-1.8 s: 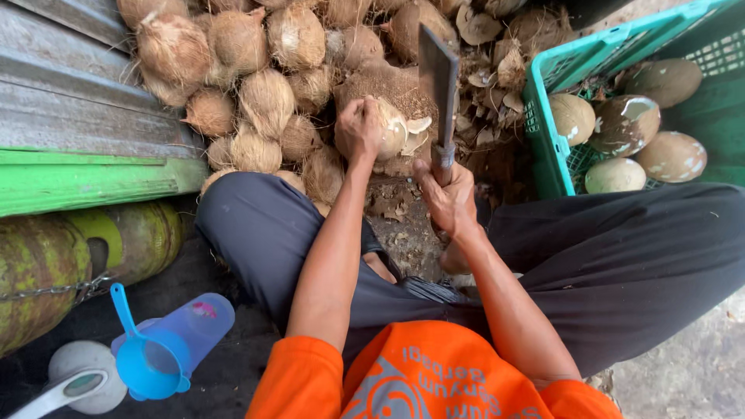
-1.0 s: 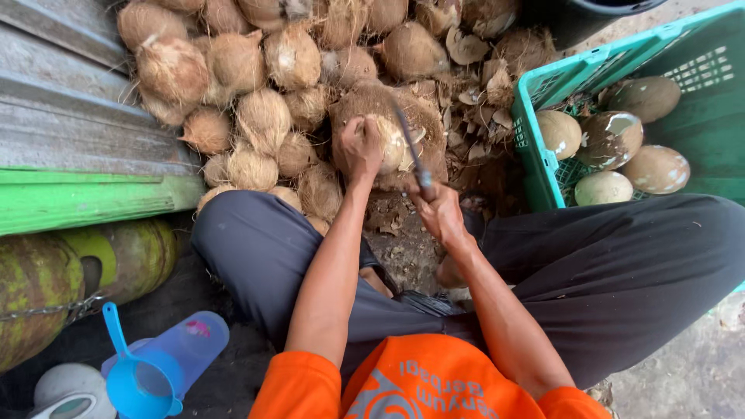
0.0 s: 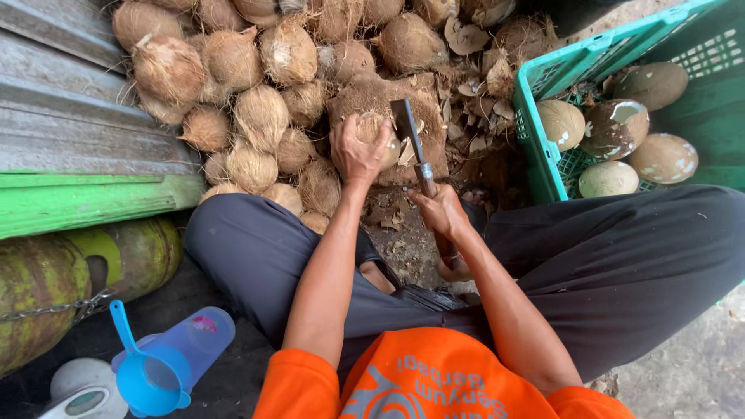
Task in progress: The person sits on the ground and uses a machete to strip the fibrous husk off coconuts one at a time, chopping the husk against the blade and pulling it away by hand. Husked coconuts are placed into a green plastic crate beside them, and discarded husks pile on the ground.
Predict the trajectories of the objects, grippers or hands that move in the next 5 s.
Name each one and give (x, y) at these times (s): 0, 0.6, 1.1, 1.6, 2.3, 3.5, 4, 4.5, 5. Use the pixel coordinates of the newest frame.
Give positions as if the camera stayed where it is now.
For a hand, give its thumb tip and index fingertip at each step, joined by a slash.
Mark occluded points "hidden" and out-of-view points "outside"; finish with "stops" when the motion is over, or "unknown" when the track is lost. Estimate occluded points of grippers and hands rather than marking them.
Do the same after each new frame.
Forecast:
machete with wooden handle: (423, 166) (416, 168) (406, 164) (404, 167) (429, 156) (421, 152) (414, 167) (405, 167) (414, 172)
partly shelled pale coconut: (371, 141) (359, 144) (363, 145) (366, 148) (373, 147) (365, 149) (366, 149) (360, 149) (358, 150)
left hand: (386, 124)/(362, 120) (353, 128)/(344, 117) (352, 117)/(357, 127) (351, 120)/(356, 127) (357, 122)/(368, 128) (349, 129)/(357, 133) (348, 126)/(353, 128) (357, 122)/(352, 130) (361, 125)/(349, 125)

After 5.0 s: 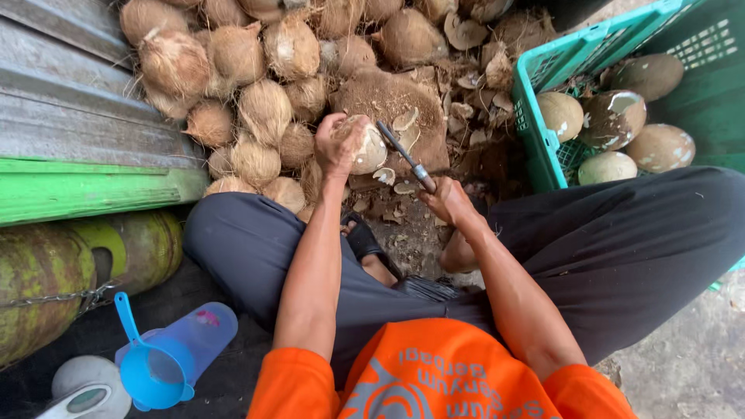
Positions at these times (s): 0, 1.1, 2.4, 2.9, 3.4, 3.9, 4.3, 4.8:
machete with wooden handle: (416, 168) (413, 163) (422, 160) (412, 162) (474, 124) (485, 118) (417, 145) (413, 149)
partly shelled pale coconut: (360, 145) (366, 145) (353, 143) (334, 140) (352, 130) (366, 144) (373, 140) (375, 142)
left hand: (362, 120)/(351, 121) (359, 123)/(353, 118) (327, 119)/(327, 129) (330, 125)/(301, 137) (353, 120)/(327, 115) (372, 137)/(356, 117) (357, 108)/(360, 118) (360, 115)/(367, 126)
right hand: (421, 194)/(436, 199) (412, 192)/(421, 199) (432, 188)/(433, 191) (415, 192)/(433, 201) (453, 155)/(459, 170) (458, 147)/(462, 155) (411, 175)/(420, 178) (409, 172)/(417, 185)

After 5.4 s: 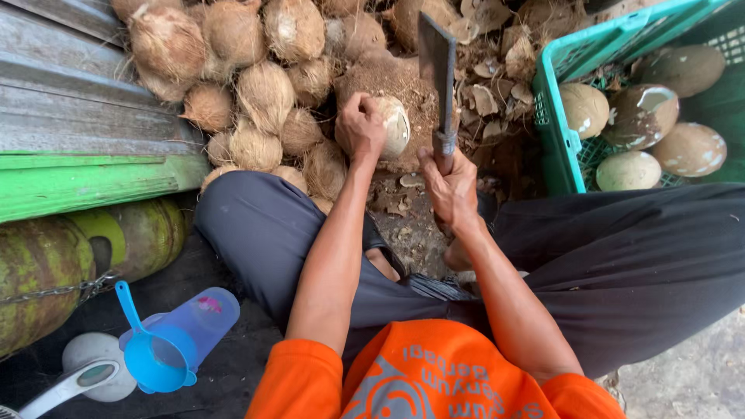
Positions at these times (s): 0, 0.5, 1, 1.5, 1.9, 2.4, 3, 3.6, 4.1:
machete with wooden handle: (445, 128) (420, 137) (426, 134) (427, 135) (433, 149) (419, 148) (426, 140) (433, 135) (447, 122)
left hand: (366, 99)/(371, 107) (366, 101)/(373, 113) (368, 100)/(376, 112) (359, 103)/(366, 107) (358, 103)/(363, 103) (374, 104)/(378, 107) (385, 107)/(348, 105) (366, 96)/(366, 106) (362, 93)/(365, 108)
right hand: (421, 158)/(423, 166) (411, 164)/(419, 180) (417, 162)/(425, 173) (417, 164)/(433, 181) (420, 172)/(431, 186) (419, 166)/(420, 175) (424, 168)/(433, 172) stops

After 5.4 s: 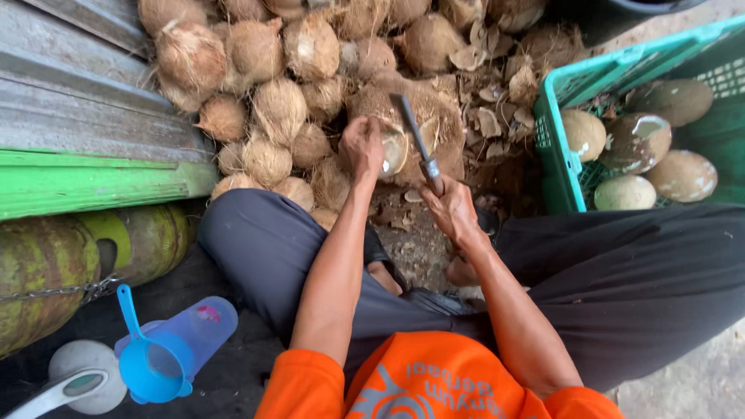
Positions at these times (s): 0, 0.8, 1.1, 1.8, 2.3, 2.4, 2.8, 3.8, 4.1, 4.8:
left hand: (371, 117)/(374, 125) (350, 129)/(358, 133) (358, 122)/(364, 119) (363, 119)/(367, 123) (362, 120)/(366, 124) (359, 122)/(366, 126) (366, 121)/(368, 125) (357, 122)/(363, 124) (374, 127)/(353, 124) (369, 128)/(364, 130)
right hand: (419, 184)/(425, 194) (421, 182)/(430, 199) (416, 188)/(427, 201) (425, 182)/(433, 186) (419, 188)/(427, 200) (422, 190)/(431, 198) (422, 192)/(438, 201) (418, 193)/(428, 205) (421, 184)/(433, 200) (418, 179)/(423, 191)

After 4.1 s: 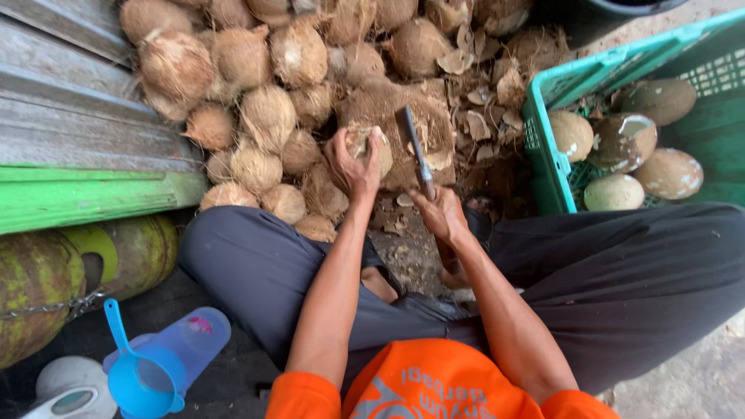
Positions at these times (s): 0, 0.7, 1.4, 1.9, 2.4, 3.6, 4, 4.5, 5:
machete with wooden handle: (423, 165) (420, 154) (408, 171) (417, 167) (414, 167) (419, 152) (397, 178) (396, 167) (410, 165)
partly shelled pale coconut: (364, 152) (368, 154) (365, 155) (362, 151) (362, 154) (357, 152) (352, 158) (347, 153) (367, 146)
left hand: (365, 132)/(344, 129) (359, 132)/(355, 135) (356, 130)/(353, 134) (367, 129)/(353, 124) (360, 128)/(348, 135) (362, 128)/(346, 133) (357, 128)/(341, 133) (369, 141)/(329, 129) (389, 140)/(343, 132)
right hand: (413, 188)/(426, 203) (409, 183)/(415, 195) (406, 196)/(413, 207) (412, 194)/(429, 202) (400, 196)/(407, 209) (406, 185)/(411, 194) (388, 205)/(395, 216) (399, 194)/(403, 198) (406, 190)/(415, 197)

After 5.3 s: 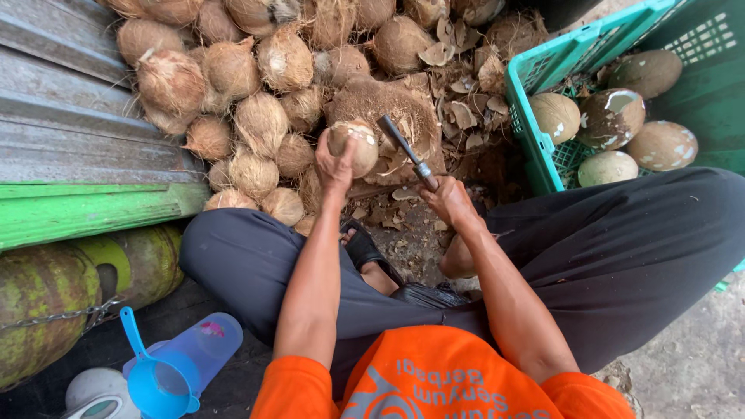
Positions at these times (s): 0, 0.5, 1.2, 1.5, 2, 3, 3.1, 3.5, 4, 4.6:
machete with wooden handle: (418, 164) (460, 125) (418, 149) (418, 147) (417, 159) (421, 154) (421, 153) (406, 158) (419, 150) (409, 165)
partly shelled pale coconut: (352, 148) (354, 146) (366, 152) (371, 150) (372, 153) (358, 155) (360, 157) (361, 155) stops
left hand: (359, 139)/(335, 127) (371, 145)/(336, 119) (356, 129)/(357, 127) (361, 129)/(358, 125) (363, 130)/(357, 125) (372, 149)/(347, 135) (366, 141)/(346, 131) (349, 130)/(353, 142) stops
right hand: (417, 188)/(427, 197) (445, 151)/(453, 165) (407, 177)/(416, 187) (408, 178)/(417, 188) (407, 184)/(413, 192) (412, 182)/(416, 188) (412, 181)/(416, 189) (401, 185)/(409, 194) (410, 180)/(420, 189) (408, 184)/(415, 197)

